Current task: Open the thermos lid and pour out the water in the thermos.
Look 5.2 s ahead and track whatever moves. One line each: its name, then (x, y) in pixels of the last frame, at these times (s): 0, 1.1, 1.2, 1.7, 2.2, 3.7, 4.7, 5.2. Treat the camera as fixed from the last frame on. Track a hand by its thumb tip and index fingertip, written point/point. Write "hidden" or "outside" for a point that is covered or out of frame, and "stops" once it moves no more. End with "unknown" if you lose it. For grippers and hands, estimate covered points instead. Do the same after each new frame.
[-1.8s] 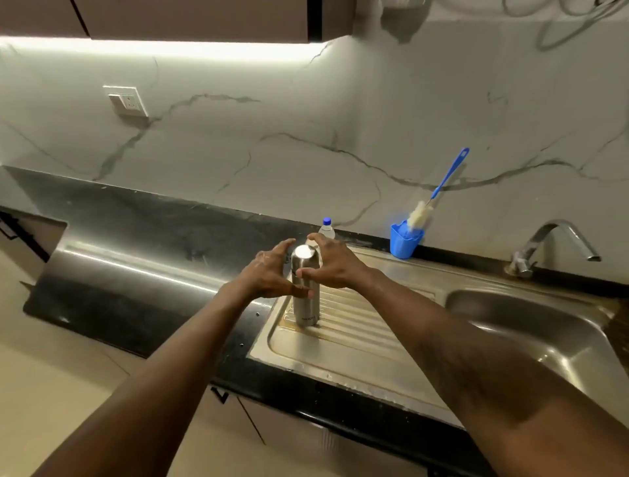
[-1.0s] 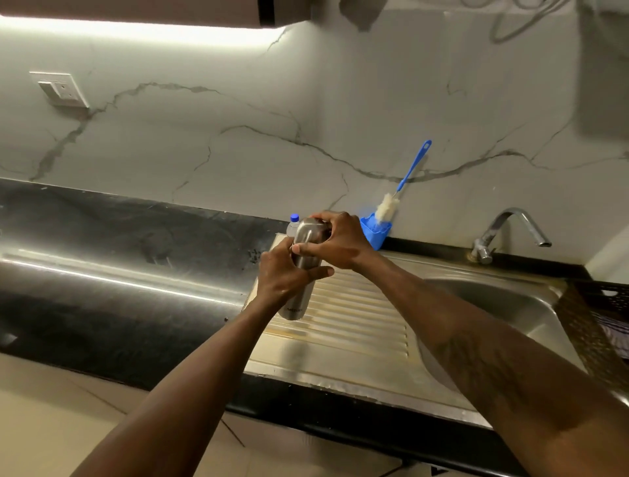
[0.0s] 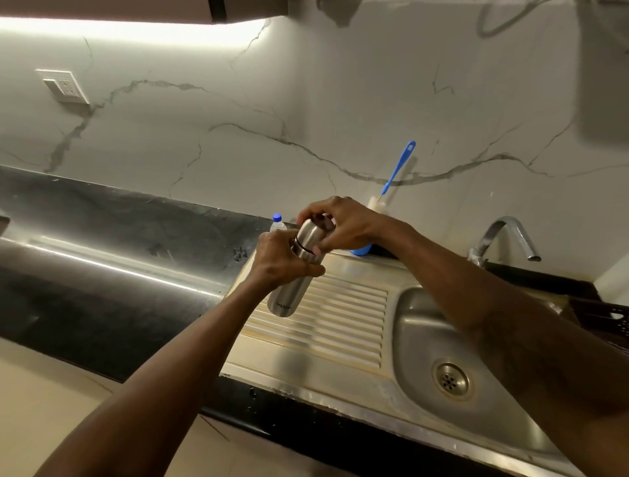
steel thermos body: (294, 278) (271, 282) (265, 285) (257, 288) (258, 284) (274, 296) (277, 288) (270, 287)
steel thermos cup lid: (313, 234) (308, 238) (309, 257) (302, 285) stops
black thermos stopper: hidden (276, 243) (268, 243) (258, 252) (261, 250) (290, 244) (290, 234) (286, 229)
left hand: (319, 267)/(308, 249) (288, 276)/(279, 256) (283, 277)/(273, 255) (273, 279)/(263, 258) (275, 277)/(266, 254) (286, 287)/(284, 270) (293, 279)/(283, 265) (283, 283)/(279, 266)
right hand: (315, 250)/(303, 228) (310, 253)/(308, 226) (309, 269)/(310, 245) (301, 294)/(301, 274) (296, 299)/(299, 275) (287, 256)/(276, 242) (274, 251)/(288, 236) (286, 247)/(282, 216)

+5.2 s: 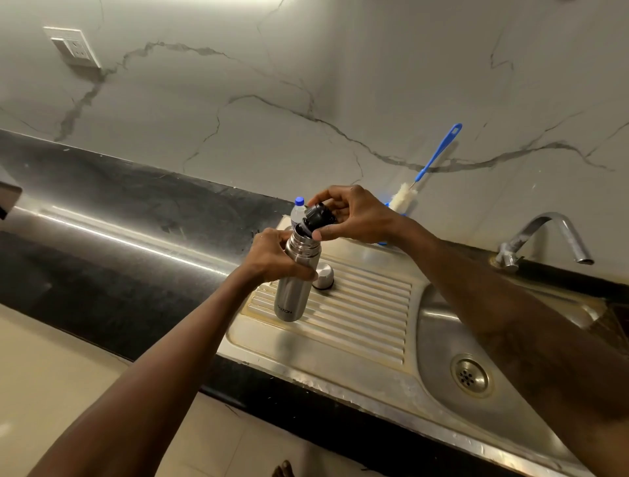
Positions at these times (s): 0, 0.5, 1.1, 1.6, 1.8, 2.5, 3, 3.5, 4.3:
steel thermos body: (296, 277) (295, 273) (294, 260) (299, 256) (304, 255) (390, 284) (476, 334) (470, 347) (464, 351)
black thermos stopper: (317, 217) (341, 239) (335, 253) stops
left hand: (311, 274)/(306, 256) (307, 272)/(301, 252) (306, 261)/(301, 241) (311, 258)/(308, 238) (316, 258)/(314, 234) (420, 294)/(409, 268) (514, 331)/(486, 312) (502, 339)/(475, 335) (505, 352)/(466, 341)
right hand: (317, 238)/(313, 203) (336, 257)/(333, 231) (338, 265)/(330, 243) (338, 267)/(339, 237) (339, 254)/(342, 229) (385, 300)/(397, 271) (471, 325)/(481, 312) (485, 333)/(486, 327) (487, 341)/(474, 340)

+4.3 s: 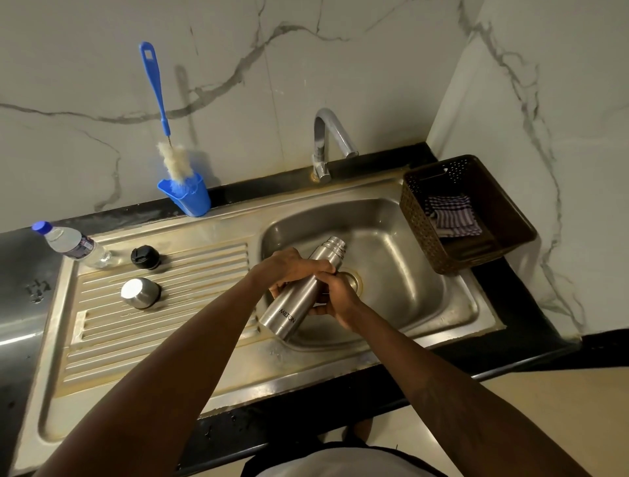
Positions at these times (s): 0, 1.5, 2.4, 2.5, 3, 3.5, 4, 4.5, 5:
steel thermos body: (302, 290) (304, 288) (305, 288) (304, 288) (307, 286) (313, 279) (317, 275) stops
left hand: (332, 272)/(306, 275) (340, 269)/(314, 271) (344, 268)/(316, 274) (344, 267)/(315, 274) (346, 262)/(318, 270) (352, 250)/(323, 260) (356, 251)/(324, 259) stops
right hand: (314, 271)/(307, 275) (320, 268)/(313, 276) (322, 266)/(312, 279) (323, 266)/(312, 279) (326, 264)/(315, 277) (339, 253)/(318, 273) (348, 247)/(321, 268) stops

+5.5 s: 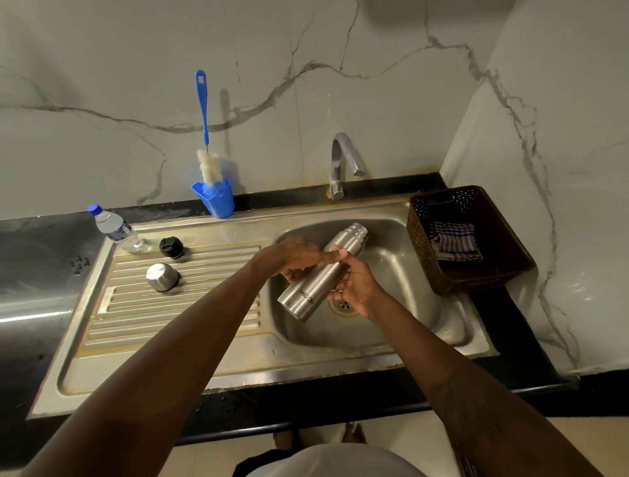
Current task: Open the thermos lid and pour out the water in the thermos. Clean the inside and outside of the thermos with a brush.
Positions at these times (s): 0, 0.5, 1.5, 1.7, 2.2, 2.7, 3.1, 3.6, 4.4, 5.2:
steel thermos body: (322, 272) (319, 283) (313, 305) stops
steel thermos cup lid: (162, 277) (162, 277) (162, 277) (162, 277) (162, 277) (162, 277) (162, 277) (166, 270) (297, 250) (307, 289)
black thermos stopper: (171, 247) (171, 247) (171, 247) (171, 247) (171, 247) (171, 247) (171, 247) (173, 251) (310, 234) (320, 284)
left hand: (344, 255)/(324, 262) (331, 282)/(324, 263) (316, 311)/(318, 294) (318, 310)/(319, 290) (307, 303)/(300, 271) (209, 273)/(199, 263) (174, 276)/(151, 264) (173, 271)/(158, 267) (300, 251)/(300, 236) (307, 288)/(303, 279)
right hand: (334, 251)/(325, 261) (306, 294)/(323, 265) (309, 325)/(320, 290) (319, 317)/(320, 288) (323, 265)/(320, 263) (240, 256)/(240, 248) (194, 255)/(176, 232) (181, 262)/(163, 247) (306, 250)/(303, 226) (321, 294)/(317, 275)

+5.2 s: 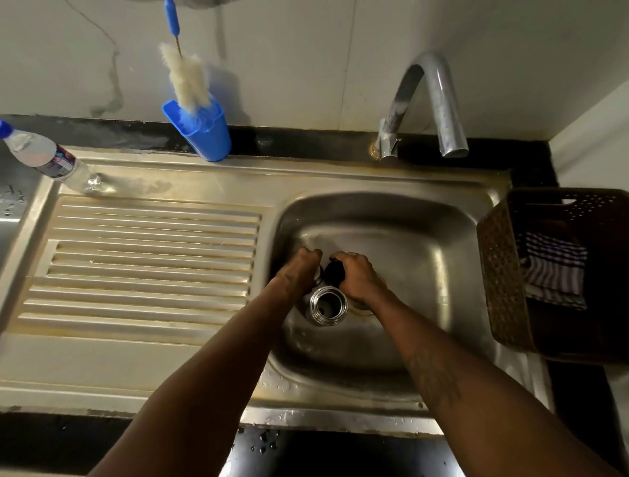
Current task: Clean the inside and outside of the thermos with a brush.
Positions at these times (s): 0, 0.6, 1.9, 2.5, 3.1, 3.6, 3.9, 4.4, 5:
steel thermos body: (323, 307) (323, 307) (323, 307) (323, 307) (323, 307) (323, 307) (329, 300) (276, 245) (216, 217)
blue and white bottle brush: (180, 47) (180, 47) (159, 18) outside (371, 192) (420, 221) (437, 220) (532, 121) (477, 46)
left hand: (317, 273)/(314, 258) (317, 216)/(313, 206) (198, 124)/(172, 105) (249, 135)/(200, 74) (303, 262)/(271, 204) (353, 350)/(296, 270) (350, 338)/(326, 297) (307, 270)/(273, 223) (252, 239)/(218, 204)
right hand: (333, 285)/(332, 257) (320, 225)/(321, 207) (142, 1)/(157, 25) outside/(215, 7) (358, 194)/(359, 192) (413, 224)/(408, 217) (439, 222)/(422, 211) (581, 101)/(520, 105) (504, 3)/(457, 34)

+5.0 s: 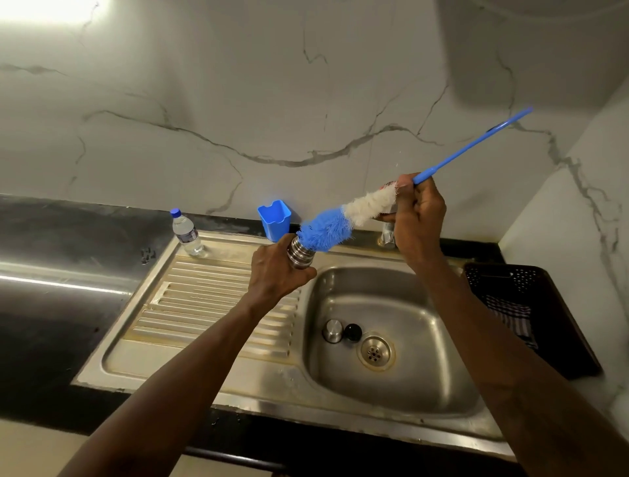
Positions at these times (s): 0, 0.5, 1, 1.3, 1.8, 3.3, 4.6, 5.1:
steel thermos body: (285, 266) (292, 261) (287, 253) (284, 256) (275, 255) (306, 260) (305, 258) (310, 252)
blue and white bottle brush: (405, 187) (368, 203) (333, 227) (337, 235) (332, 250) (395, 258) (389, 256) (375, 259)
left hand: (312, 267)/(297, 249) (322, 262)/(307, 244) (322, 254)/(309, 235) (319, 262)/(318, 233) (313, 265)/(310, 238) (348, 270)/(345, 243) (346, 271)/(345, 246) (353, 264)/(348, 239)
right hand: (407, 178)/(398, 184) (360, 200)/(358, 202) (330, 226)/(349, 241) (341, 233)/(343, 227) (334, 258)/(336, 263) (401, 254)/(403, 268) (388, 252)/(389, 262) (376, 257)/(379, 271)

